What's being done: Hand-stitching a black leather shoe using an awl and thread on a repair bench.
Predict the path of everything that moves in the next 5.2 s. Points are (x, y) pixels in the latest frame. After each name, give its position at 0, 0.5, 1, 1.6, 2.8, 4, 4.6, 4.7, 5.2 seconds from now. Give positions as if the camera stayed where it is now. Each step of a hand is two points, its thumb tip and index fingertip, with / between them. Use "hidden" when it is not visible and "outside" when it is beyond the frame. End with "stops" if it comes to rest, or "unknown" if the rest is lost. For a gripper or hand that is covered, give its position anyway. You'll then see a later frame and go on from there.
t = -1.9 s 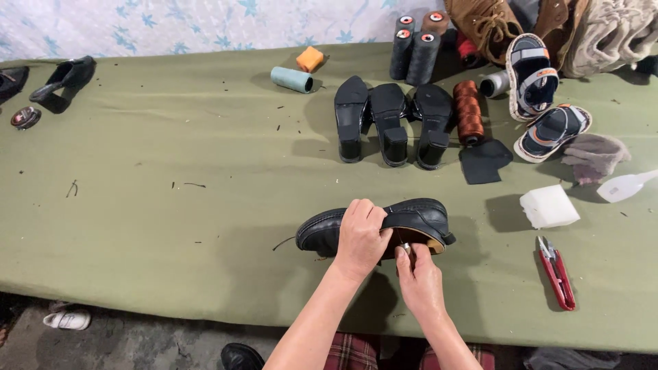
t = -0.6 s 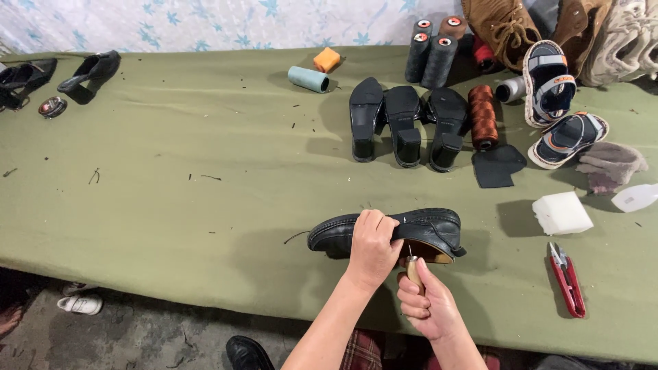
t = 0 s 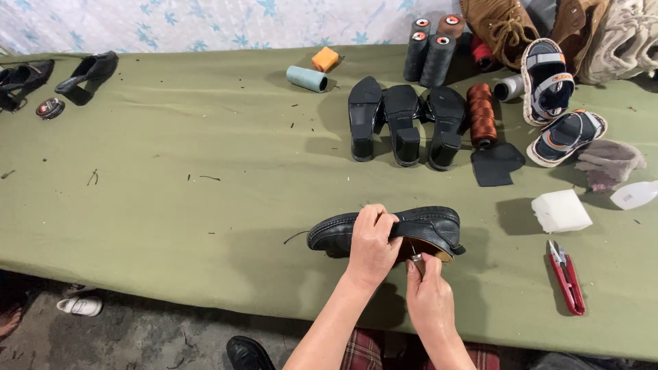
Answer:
black leather loafer: (389, 231) (387, 233) (389, 230) (387, 230) (386, 230) (387, 227) (385, 226) (385, 226) (383, 218)
wooden-handled awl: (417, 260) (412, 265) (420, 261) (413, 263) (420, 260) (420, 251) (415, 255) (414, 256) (430, 271)
left hand: (386, 228)/(391, 221) (385, 229)/(392, 222) (385, 229)/(392, 220) (384, 230)/(392, 218) (382, 229)/(392, 217) (384, 221)/(390, 210) (387, 220)/(390, 210) (386, 220)/(390, 209) (385, 211)/(387, 200)
right hand: (410, 267)/(421, 261) (421, 260)/(418, 288) (412, 267)/(422, 261) (421, 260)/(419, 279) (415, 264)/(420, 261) (413, 258)/(425, 251) (421, 251)/(422, 268) (417, 250)/(416, 257) (426, 273)/(424, 279)

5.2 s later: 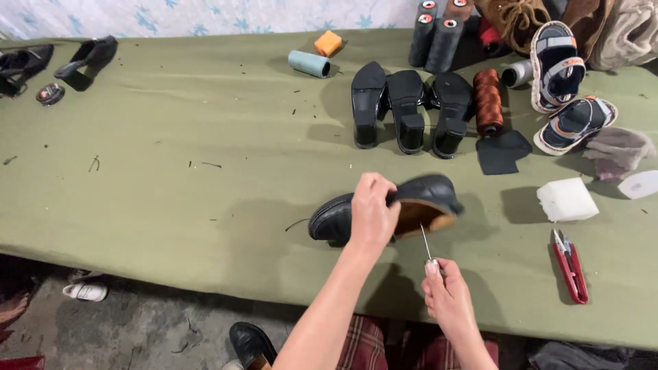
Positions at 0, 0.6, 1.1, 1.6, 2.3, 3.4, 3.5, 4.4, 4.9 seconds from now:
black leather loafer: (387, 209) (388, 212) (393, 232) (390, 235) stops
wooden-handled awl: (433, 263) (444, 275) (463, 250) (453, 241) (451, 240) (443, 241) stops
black stitching thread: (297, 222) (297, 222) (297, 222) (297, 222) (317, 216) (311, 209) (311, 207) (359, 179) (315, 177)
left hand: (389, 202)/(391, 191) (392, 210)/(395, 194) (408, 246)/(401, 212) (396, 214)/(409, 213) (404, 207)/(408, 212) (397, 211)/(403, 215) (398, 211)/(404, 215) (358, 182)/(364, 173) (352, 206)/(364, 190)
right hand: (429, 264)/(426, 271) (447, 276)/(436, 274) (435, 248)/(448, 252) (428, 239)/(442, 227) (425, 237)/(441, 225) (417, 240)/(431, 224) stops

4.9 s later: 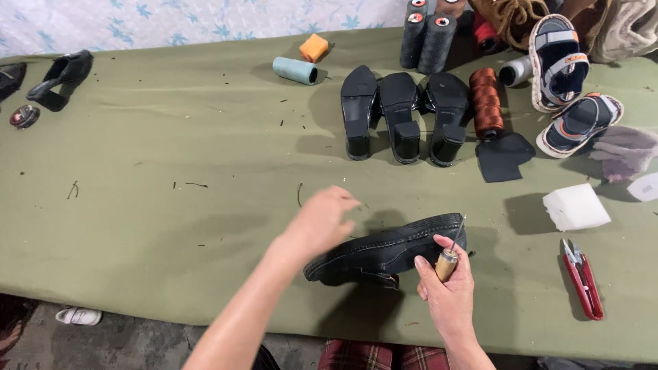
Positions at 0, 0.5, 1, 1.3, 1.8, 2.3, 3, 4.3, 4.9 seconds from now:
black leather loafer: (388, 253) (389, 251) (386, 239) (382, 230) (379, 224) stops
wooden-handled awl: (447, 261) (448, 262) (445, 239) (435, 210) (453, 214) (432, 198) (439, 221) (437, 209) (437, 208)
black stitching thread: (303, 203) (308, 222) (303, 215) (303, 215) (303, 215) (384, 195) (396, 203) (383, 195) (377, 191)
left hand: (347, 224)/(360, 205) (392, 227)/(393, 236) (386, 218)/(390, 221) (399, 226)/(397, 207) (384, 225)/(393, 205) (382, 195)/(383, 186) (384, 203)/(386, 209) (366, 188)/(369, 195) (357, 186)/(356, 188)
right hand: (419, 259)/(434, 241) (419, 260)/(434, 242) (418, 244)/(428, 218) (414, 223)/(426, 195) (436, 224)/(449, 203) (439, 205)/(445, 206) (439, 224)/(444, 227) (437, 217)/(447, 222) (437, 216)/(447, 220)

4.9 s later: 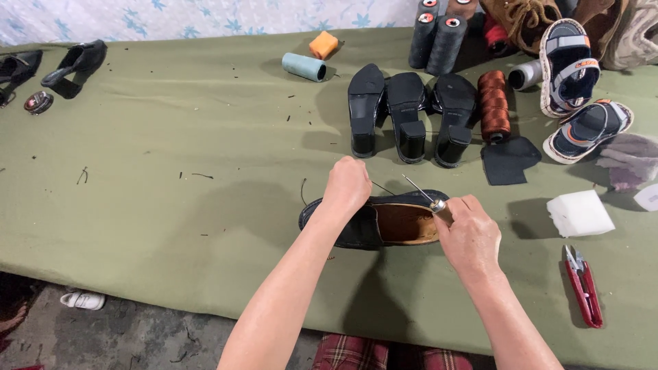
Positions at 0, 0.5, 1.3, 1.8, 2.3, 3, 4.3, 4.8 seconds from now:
black leather loafer: (378, 221) (377, 221) (376, 219) (376, 219) (378, 218) (380, 235) (382, 243) (379, 222)
wooden-handled awl: (439, 207) (438, 205) (437, 200) (437, 200) (440, 201) (451, 254) (455, 267) (447, 219)
black stitching thread: (379, 186) (380, 186) (378, 184) (370, 181) (369, 181) (350, 193) (358, 205) (302, 191)
left hand: (360, 181)/(359, 184) (358, 178)/(356, 179) (353, 177)/(350, 173) (346, 181)/(342, 173) (354, 181)/(347, 178) (396, 249)/(397, 211) (388, 222)/(396, 222) (383, 226)/(386, 203)
right hand: (439, 215)/(449, 219) (438, 213)/(448, 217) (435, 211)/(451, 214) (437, 211)/(449, 214) (439, 213)/(452, 215) (454, 245)/(449, 239) (452, 258)/(450, 254) (441, 222)/(448, 225)

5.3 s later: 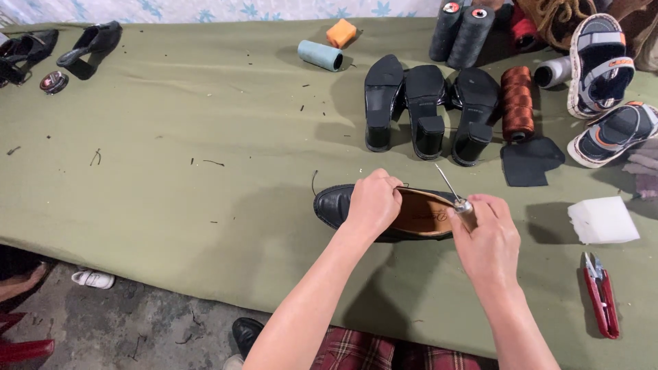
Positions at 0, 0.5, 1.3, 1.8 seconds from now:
wooden-handled awl: (464, 208) (444, 258) (421, 225) (418, 224)
right hand: (453, 210)/(465, 216) (443, 267)/(443, 246) (421, 231)/(423, 215) (419, 231)/(422, 215)

